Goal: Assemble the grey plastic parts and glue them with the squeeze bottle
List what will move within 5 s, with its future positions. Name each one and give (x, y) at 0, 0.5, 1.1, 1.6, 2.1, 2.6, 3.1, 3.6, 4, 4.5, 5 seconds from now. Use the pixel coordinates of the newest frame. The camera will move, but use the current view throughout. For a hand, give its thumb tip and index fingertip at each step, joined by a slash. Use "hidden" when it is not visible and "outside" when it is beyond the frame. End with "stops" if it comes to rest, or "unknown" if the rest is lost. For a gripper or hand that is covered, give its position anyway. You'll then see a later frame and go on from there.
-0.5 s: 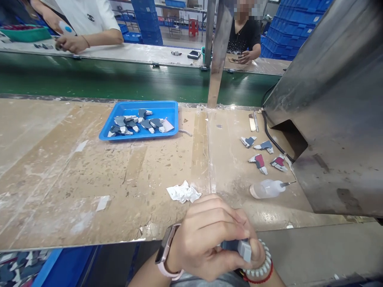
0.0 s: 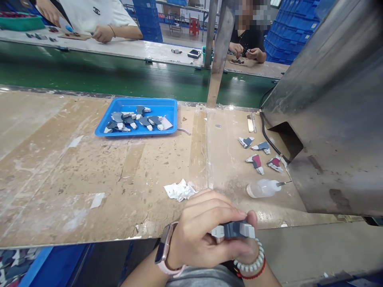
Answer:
grey, white and magenta plastic part: (256, 163) (256, 163) (256, 163) (256, 163) (256, 163) (255, 157) (234, 244) (259, 282) (249, 262) (217, 216) (216, 204)
left hand: (264, 265)/(251, 220) (257, 244)/(253, 216) outside outside (194, 194)/(196, 184) (248, 157)/(243, 152) (217, 226)/(210, 234) (229, 266)/(240, 256) (229, 255)/(238, 246) (220, 220)/(223, 210) (209, 213)/(215, 214)
right hand: (252, 211)/(232, 227) (243, 205)/(224, 241) (224, 201)/(210, 228) unknown

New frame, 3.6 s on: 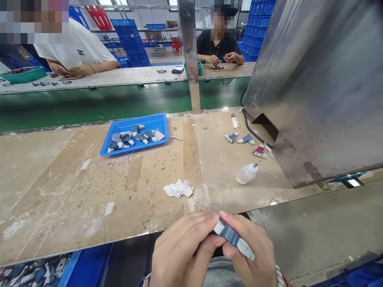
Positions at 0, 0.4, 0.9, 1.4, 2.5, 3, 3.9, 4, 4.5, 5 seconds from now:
grey, white and magenta plastic part: (232, 237) (225, 226) (208, 204) (207, 195) (208, 200) (208, 200) (210, 210) (210, 208) (214, 206) (212, 201)
translucent glue squeeze bottle: (247, 173) (247, 173) (247, 173) (244, 180) (251, 194) (242, 193) (256, 188) (255, 188) stops
left hand: (214, 235)/(220, 224) (214, 227)/(219, 218) (212, 207)/(214, 198) (202, 203)/(208, 203) (199, 211)/(209, 209) (200, 211)/(210, 209) (203, 219)/(212, 217) (205, 220)/(213, 214) (211, 213)/(214, 213) (207, 206)/(209, 213)
right hand: (223, 249)/(219, 215) (215, 239)/(211, 209) (245, 189)/(262, 169) (236, 188)/(245, 175) (247, 199)/(245, 193) (240, 204)/(236, 193) (263, 186)/(252, 185) (260, 188)/(251, 186) (253, 191)/(247, 188) (247, 192)/(242, 191)

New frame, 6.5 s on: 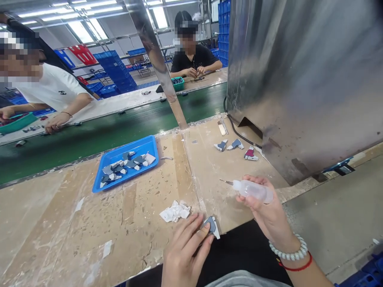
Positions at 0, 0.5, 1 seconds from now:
grey, white and magenta plastic part: (211, 226) (209, 232) (242, 286)
translucent glue squeeze bottle: (254, 191) (240, 185) (235, 192)
left hand: (206, 237)/(210, 228) (205, 243)/(204, 227) outside/(226, 266)
right hand: (246, 195)/(255, 185) (232, 191)/(246, 170) outside/(226, 271)

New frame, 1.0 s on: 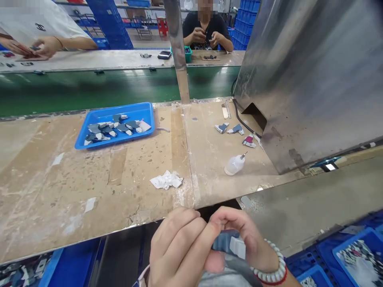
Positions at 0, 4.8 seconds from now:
grey, white and magenta plastic part: (229, 242) (219, 192)
left hand: (221, 256)/(215, 226) (226, 194)/(226, 183)
right hand: (252, 249)/(212, 233) (221, 188)/(214, 211)

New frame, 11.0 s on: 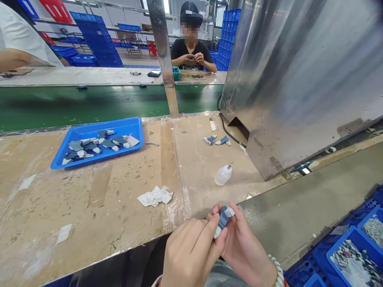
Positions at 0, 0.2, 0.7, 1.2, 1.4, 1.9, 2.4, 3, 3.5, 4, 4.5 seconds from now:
grey, white and magenta plastic part: (224, 219) (222, 221) (208, 217) (187, 194) (188, 193) (189, 199) (189, 202) (190, 203) (189, 204) (190, 206) (195, 209)
translucent glue squeeze bottle: (223, 175) (223, 175) (223, 175) (223, 175) (225, 175) (233, 169) (230, 185) (223, 198) (221, 196) (234, 194) (239, 194)
left hand: (218, 231)/(220, 219) (217, 232)/(218, 218) (200, 227)/(205, 215) (182, 203)/(185, 195) (183, 199)/(187, 193) (186, 204)/(189, 203) (183, 211)/(190, 210) (181, 213)/(190, 212) (183, 214)/(190, 212) (184, 216)/(191, 213) (186, 224)/(194, 225)
right hand: (231, 203)/(215, 213) (230, 206)/(214, 214) (233, 202)/(208, 208) (213, 182)/(217, 170) (215, 183)/(222, 171) (239, 174)/(235, 167) (238, 186)/(228, 186) (220, 218)/(219, 199) (222, 214)/(218, 197) (245, 204)/(231, 196) (244, 200)/(233, 194)

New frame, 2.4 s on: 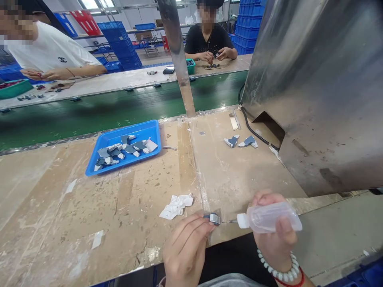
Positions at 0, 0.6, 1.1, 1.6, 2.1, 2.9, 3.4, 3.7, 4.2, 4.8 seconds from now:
grey, white and magenta plastic part: (212, 218) (213, 219) (212, 220) (213, 222) (219, 226) (228, 229) (226, 222) (226, 220) (226, 221) (227, 226)
translucent glue squeeze bottle: (271, 218) (260, 232) (258, 231) (277, 231) (284, 231) (285, 217) (282, 221) (280, 225) (278, 225) (288, 198)
left hand: (206, 228)/(213, 229) (203, 230)/(213, 232) (205, 230)/(214, 232) (207, 232)/(215, 233) (210, 245)/(219, 247) (224, 234)/(229, 236) (220, 224)/(222, 240) (220, 223)/(223, 238) (220, 221)/(222, 237) (218, 237)/(225, 224)
right hand: (281, 215)/(263, 207) (255, 256)/(250, 223) (259, 255)/(248, 221) (292, 243)/(267, 222) (289, 235)/(270, 220) (288, 211)/(269, 205) (275, 216)/(264, 213) (271, 224)/(261, 215) (271, 229)/(259, 214) (279, 201)/(287, 198)

